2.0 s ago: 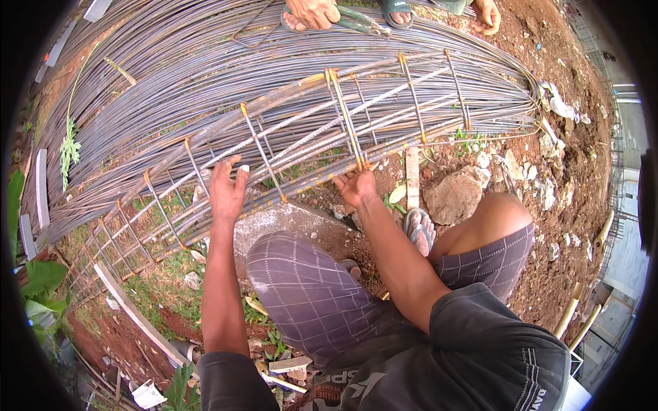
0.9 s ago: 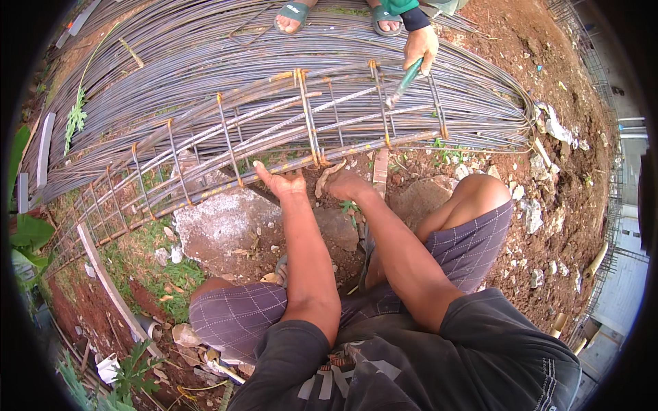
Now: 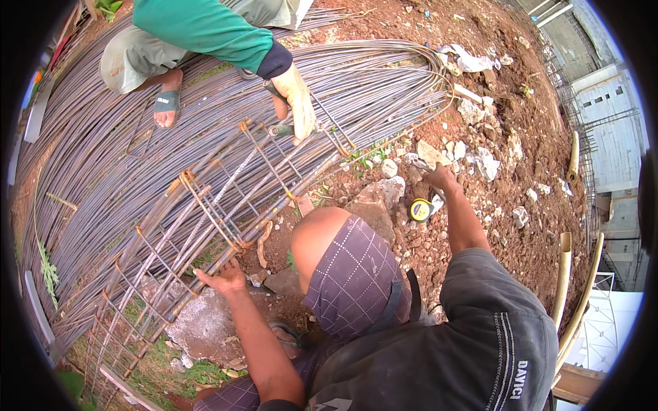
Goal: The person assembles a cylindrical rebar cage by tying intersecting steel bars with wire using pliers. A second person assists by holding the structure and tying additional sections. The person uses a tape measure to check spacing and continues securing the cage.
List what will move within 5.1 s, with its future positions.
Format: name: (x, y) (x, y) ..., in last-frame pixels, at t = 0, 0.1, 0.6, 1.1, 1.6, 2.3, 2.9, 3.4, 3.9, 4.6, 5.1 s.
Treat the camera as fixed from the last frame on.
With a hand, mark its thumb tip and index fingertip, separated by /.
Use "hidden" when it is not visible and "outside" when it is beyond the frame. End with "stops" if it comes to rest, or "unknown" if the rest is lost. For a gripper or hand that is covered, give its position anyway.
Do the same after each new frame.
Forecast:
long rebar cage: (190, 236) (187, 238) (178, 242) (176, 239) (175, 238) (173, 242) (171, 246) (162, 250) (162, 240) (173, 237) (179, 247)
dark metal sickle: hidden hidden (422, 156) (319, 186) (328, 182) (332, 164) (351, 168) (368, 176) (383, 184) stops
right hand: (425, 176)/(439, 163) (422, 181)/(436, 164) (423, 170)/(426, 156) (342, 197)/(343, 179) (347, 199)/(348, 180) (368, 164)/(364, 147) (361, 194)/(368, 173) (349, 170)/(359, 148) (271, 173)/(281, 177) (274, 170)/(283, 183) (257, 199)/(264, 197)

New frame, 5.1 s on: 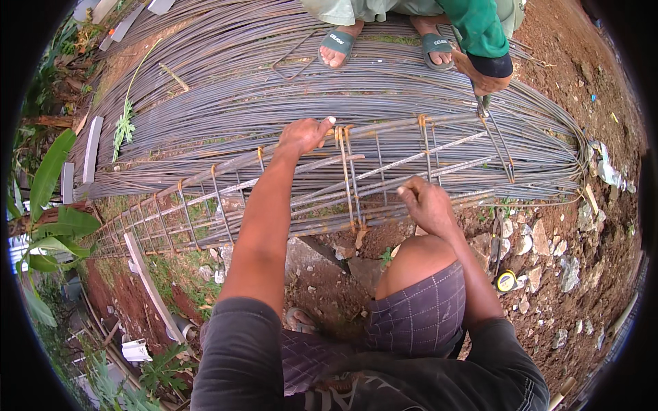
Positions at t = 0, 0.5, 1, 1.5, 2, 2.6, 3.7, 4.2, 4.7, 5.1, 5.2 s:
long rebar cage: (293, 183) (274, 184) (284, 179) (278, 188) (258, 183) (261, 175) (250, 201) (238, 203) (150, 224) stops
left hand: (335, 118)/(318, 146) (310, 156)/(307, 148) (338, 184)/(340, 181) (277, 241)/(289, 237) (273, 229)/(287, 213) (275, 224)/(292, 209) (111, 307)/(112, 296) (168, 284)/(172, 283) (195, 353)/(202, 352) (159, 342)/(164, 340) (161, 333)/(161, 329)
right hand: (404, 191)/(409, 192) (354, 201)/(365, 205) (356, 193)/(368, 199) (402, 235)/(401, 230) (418, 193)/(417, 190) (337, 208)/(330, 187) (320, 225)/(317, 219) (339, 228)/(337, 222) (252, 274)/(263, 265) (182, 274)/(194, 266) (179, 272)/(191, 259)

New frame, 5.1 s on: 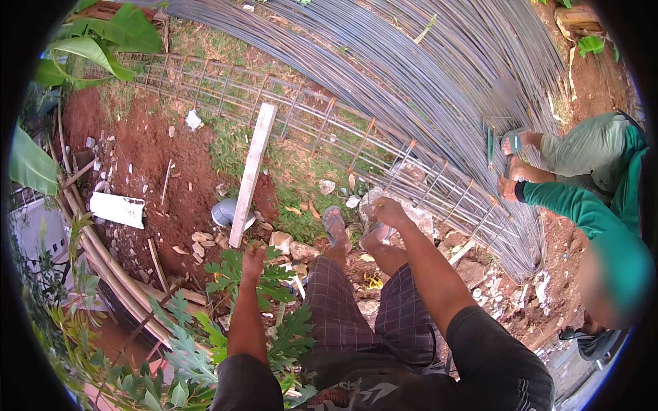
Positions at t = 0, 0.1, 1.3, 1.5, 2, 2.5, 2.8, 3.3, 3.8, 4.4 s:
long rebar cage: (329, 128) (329, 128) (327, 136) (324, 135) (342, 147) (344, 142) (341, 144) (342, 152) (345, 144) (345, 144)
pale wooden plank: (252, 175) (252, 175) (293, 190) (316, 190) (363, 185) (390, 177) (389, 178) (386, 172) (381, 177) (381, 177)
left hand: (263, 246)/(261, 243) (261, 235)/(250, 226) (283, 236)/(269, 224) (315, 213)/(302, 196) (367, 202)/(361, 187) (365, 224)/(368, 214) (366, 224)/(369, 216) (354, 217)/(356, 212) (310, 273)/(312, 257) (281, 254)/(282, 235)
right hand: (374, 208)/(377, 202) (365, 202)/(372, 193) (356, 193)/(362, 192) (355, 195)/(360, 195) (355, 191)/(360, 189) (358, 182)/(364, 181) (356, 185)/(362, 184) (354, 189)/(357, 187) (402, 248)/(405, 237) (379, 388)/(382, 383)

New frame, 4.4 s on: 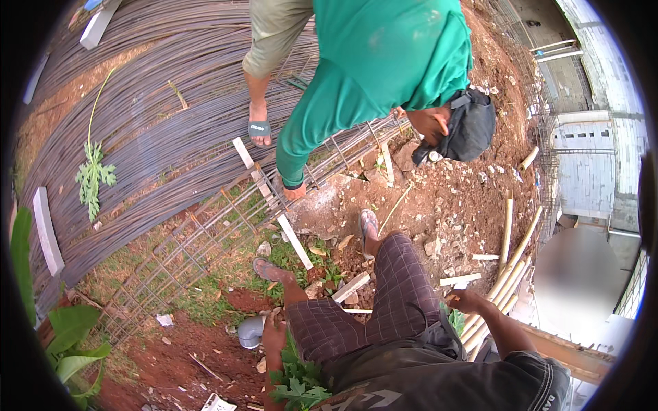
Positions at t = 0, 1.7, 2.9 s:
long rebar cage: (231, 216) (231, 216) (246, 169)
dark metal sickle: hidden (451, 135) (482, 130)
left hand: (284, 322)/(272, 313) (410, 204)/(404, 203) (353, 139)/(351, 137)
right hand: (446, 304)/(446, 297) (465, 186)/(461, 185) (469, 146)/(468, 142)

